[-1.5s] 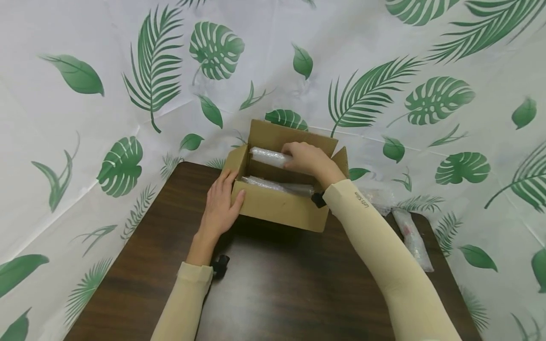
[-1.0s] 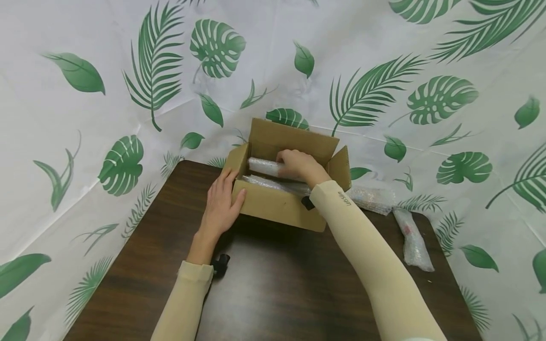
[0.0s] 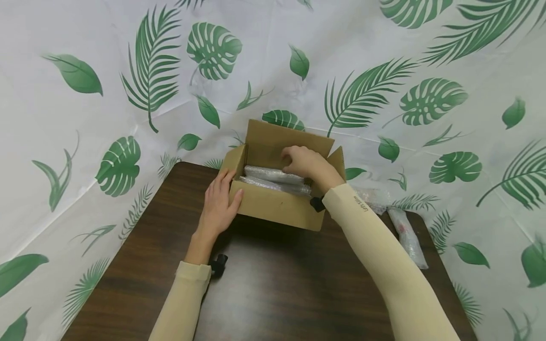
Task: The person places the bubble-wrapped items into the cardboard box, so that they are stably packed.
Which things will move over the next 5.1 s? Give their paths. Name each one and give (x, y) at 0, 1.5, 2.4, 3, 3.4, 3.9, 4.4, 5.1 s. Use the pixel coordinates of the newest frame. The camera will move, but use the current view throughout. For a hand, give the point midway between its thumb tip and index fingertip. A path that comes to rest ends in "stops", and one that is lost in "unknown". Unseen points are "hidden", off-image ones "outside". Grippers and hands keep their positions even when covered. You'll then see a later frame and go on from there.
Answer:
brownish bubble-wrapped item: (369, 198) (369, 198) (369, 198) (361, 196) (361, 201) (361, 204) (364, 202) (370, 183)
right hand: (284, 164) (370, 156) (357, 198) (356, 201) (355, 205) (357, 204) (362, 203) (371, 184)

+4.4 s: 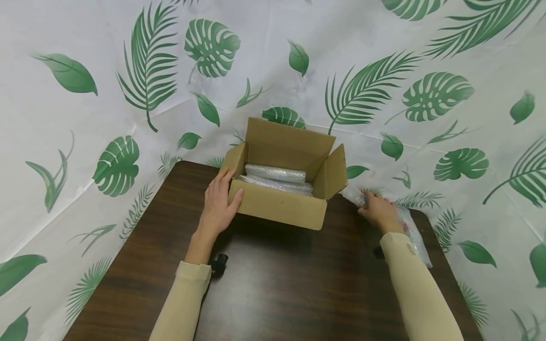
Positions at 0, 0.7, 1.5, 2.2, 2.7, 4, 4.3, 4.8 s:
brownish bubble-wrapped item: (364, 201) (371, 181) (371, 142) (325, 135) (289, 136) (279, 178) (281, 179) (286, 179)
right hand: (365, 200) (373, 181) (374, 144) (329, 135) (295, 139) (282, 174) (282, 175) (292, 158)

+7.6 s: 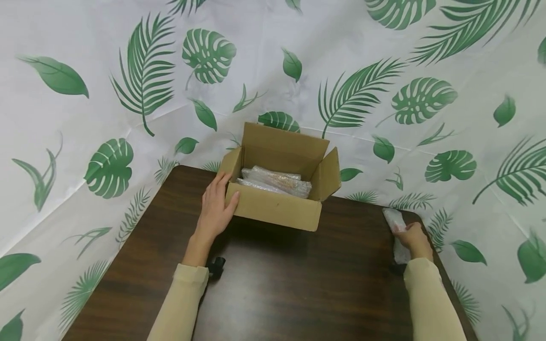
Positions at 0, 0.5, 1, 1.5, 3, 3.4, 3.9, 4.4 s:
bubble-wrapped item with red mark: (398, 234) (398, 231) (396, 217) (389, 191) (327, 132) (292, 137) (278, 150) (275, 158)
right hand: (405, 230) (405, 227) (398, 209) (393, 186) (337, 139) (307, 144) (288, 154) (282, 160)

